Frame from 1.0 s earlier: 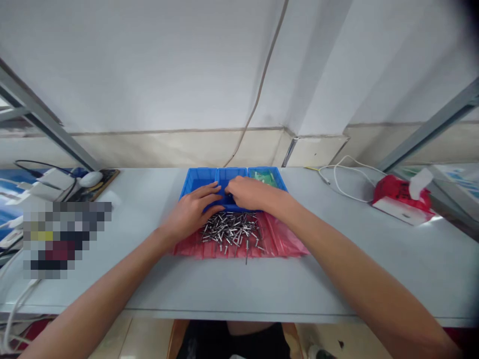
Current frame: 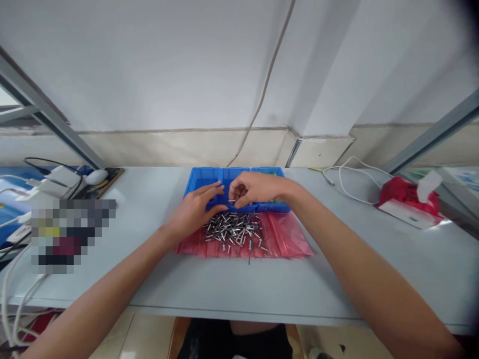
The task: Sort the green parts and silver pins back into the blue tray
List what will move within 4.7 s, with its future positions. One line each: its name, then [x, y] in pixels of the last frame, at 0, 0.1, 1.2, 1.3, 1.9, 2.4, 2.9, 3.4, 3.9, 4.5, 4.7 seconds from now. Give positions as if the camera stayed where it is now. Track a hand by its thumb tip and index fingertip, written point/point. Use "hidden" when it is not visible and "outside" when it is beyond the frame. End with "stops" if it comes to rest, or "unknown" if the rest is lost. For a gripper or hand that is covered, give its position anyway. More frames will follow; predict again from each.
clear green bag of pins: hidden hidden hidden hidden hidden [271, 170] [183, 240] [169, 255] [184, 244] [183, 245] hidden
clear green bag of pins: hidden hidden hidden hidden [265, 185] [269, 173] [224, 203] [184, 228] [190, 226] [188, 224] [177, 221]
clear green bag of pins: hidden hidden hidden hidden hidden hidden hidden hidden [270, 187] [280, 166] [247, 194]
left hand: [228, 207]/[226, 191] [227, 207]/[226, 192] [226, 206]/[226, 188] [226, 206]/[226, 189] [226, 208]/[227, 200] [225, 202]/[228, 193] [177, 249]/[172, 226] [182, 246]/[180, 232] [197, 246]/[203, 227] [183, 247]/[191, 232] [199, 234]/[193, 210]
right hand: [237, 208]/[233, 205] [241, 211]/[238, 208] [233, 199]/[230, 206] [234, 195]/[230, 198] [273, 202]/[259, 175] [269, 179]/[264, 173] [224, 202]/[216, 205] [198, 231]/[196, 216] [262, 197]/[258, 177] [281, 165]/[279, 159] [251, 189]/[252, 183]

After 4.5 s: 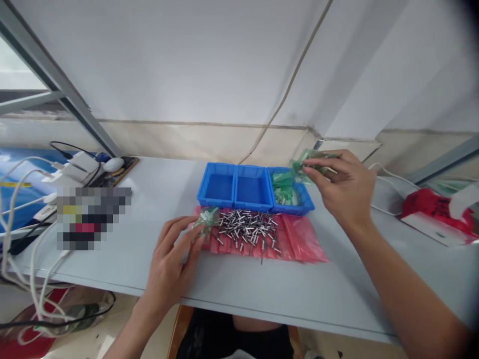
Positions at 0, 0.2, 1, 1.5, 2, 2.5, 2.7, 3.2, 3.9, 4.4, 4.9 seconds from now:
clear green bag of pins: [303, 168] [267, 195] [228, 230] [231, 225] [226, 218] [219, 219] [217, 220] [222, 219] stops
clear green bag of pins: hidden hidden hidden hidden hidden hidden hidden hidden [281, 184] [259, 193] [239, 222]
left hand: [198, 240]/[207, 227] [217, 230]/[212, 205] [216, 248]/[214, 215] [218, 236]/[214, 222] [224, 256]/[230, 240] [212, 265]/[223, 248] [203, 261]/[219, 247] [217, 255]/[223, 244] [222, 258]/[227, 231] [223, 240]/[216, 211] [242, 223]/[230, 209]
right hand: [305, 167]/[302, 161] [273, 190]/[274, 184] [240, 234]/[233, 214] [237, 228]/[231, 215] [230, 216]/[218, 211] [217, 222]/[216, 212] [222, 218]/[218, 213] [229, 216]/[224, 214] [282, 184]/[273, 174] [270, 195]/[266, 181] [246, 235]/[244, 228]

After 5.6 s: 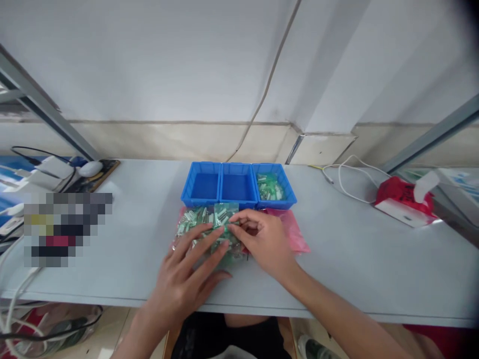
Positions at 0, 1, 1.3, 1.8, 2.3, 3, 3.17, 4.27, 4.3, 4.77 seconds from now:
clear green bag of pins: hidden [271, 186] [268, 196] [286, 218] [259, 219] stops
clear green bag of pins: hidden hidden hidden hidden hidden [266, 188] [268, 187] [281, 212] [281, 211] [279, 222]
left hand: [220, 264]/[228, 246] [226, 256]/[235, 242] [229, 262]/[236, 247] [234, 246]/[252, 237] [243, 265]/[257, 254] [228, 271]/[247, 257] [228, 265]/[238, 251] [224, 266]/[242, 252] [223, 265]/[242, 252] [232, 257]/[245, 246]
right hand: [229, 224]/[229, 224] [268, 190]/[270, 187] [270, 191]/[271, 176] [277, 198]/[277, 205] [257, 216]/[251, 209] [268, 196]/[255, 181] [270, 187]/[259, 174] [288, 206]/[278, 200] [288, 206]/[278, 198] [271, 206]/[262, 195]

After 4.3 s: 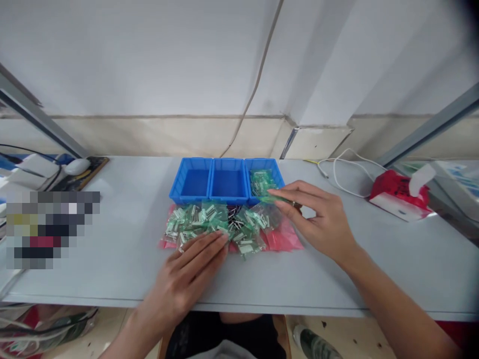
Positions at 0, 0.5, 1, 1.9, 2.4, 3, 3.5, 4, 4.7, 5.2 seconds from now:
clear green bag of pins: [271, 207] [268, 219] [268, 219] [268, 219] hidden hidden hidden hidden hidden hidden
clear green bag of pins: hidden hidden [260, 181] [267, 169] [256, 196] [252, 219] [259, 219] [267, 219] stops
clear green bag of pins: hidden hidden hidden hidden [256, 177] [256, 177] [256, 177] [246, 176] [230, 173] [245, 217]
left hand: [211, 264]/[230, 250] [221, 255]/[233, 243] [226, 260]/[239, 244] [223, 240]/[226, 219] [186, 211]/[197, 200] [180, 232]/[197, 211] [182, 219]/[195, 205] [216, 200]/[222, 199] [210, 193]/[213, 179] [200, 275]/[219, 258]
right hand: [278, 203]/[268, 194] [261, 203]/[253, 191] [261, 189]/[249, 175] [261, 182]/[243, 156] [259, 199]/[237, 184] [263, 217]/[240, 208] [253, 210]/[231, 198] unknown

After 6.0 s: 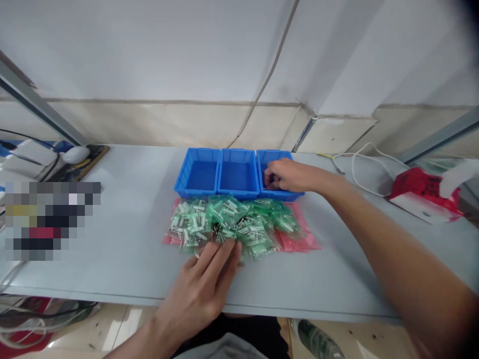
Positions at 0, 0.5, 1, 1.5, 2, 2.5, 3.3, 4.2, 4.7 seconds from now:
left hand: [227, 266]/[240, 248] [226, 262]/[242, 240] [227, 260]/[242, 246] [222, 247]/[225, 226] [233, 276]/[252, 257] [228, 278]/[244, 259] [226, 251]/[236, 235] [215, 170]/[218, 163] [196, 173]/[197, 174]
right hand: [275, 185]/[272, 188] [256, 198]/[256, 208] [260, 211]/[261, 222] [252, 227]/[244, 233] [256, 236]/[249, 230] [262, 186]/[251, 181] [257, 193]/[251, 195] [265, 178]/[258, 174] [287, 177]/[280, 181]

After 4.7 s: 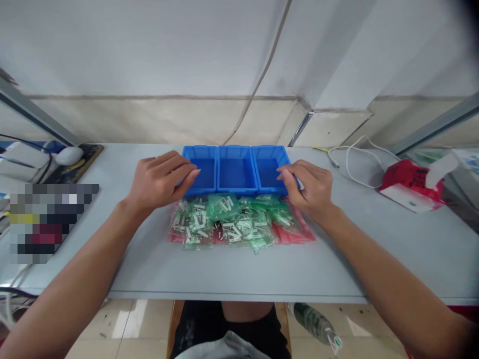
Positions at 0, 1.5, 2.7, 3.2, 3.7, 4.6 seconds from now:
left hand: [194, 174]/[195, 174] [204, 184]/[210, 179] [214, 191]/[207, 196] [209, 188]/[204, 192] [210, 187]/[204, 192] [220, 202]/[239, 199]
right hand: [284, 174]/[276, 178] [276, 198]/[268, 206] [251, 222]/[244, 220] unknown

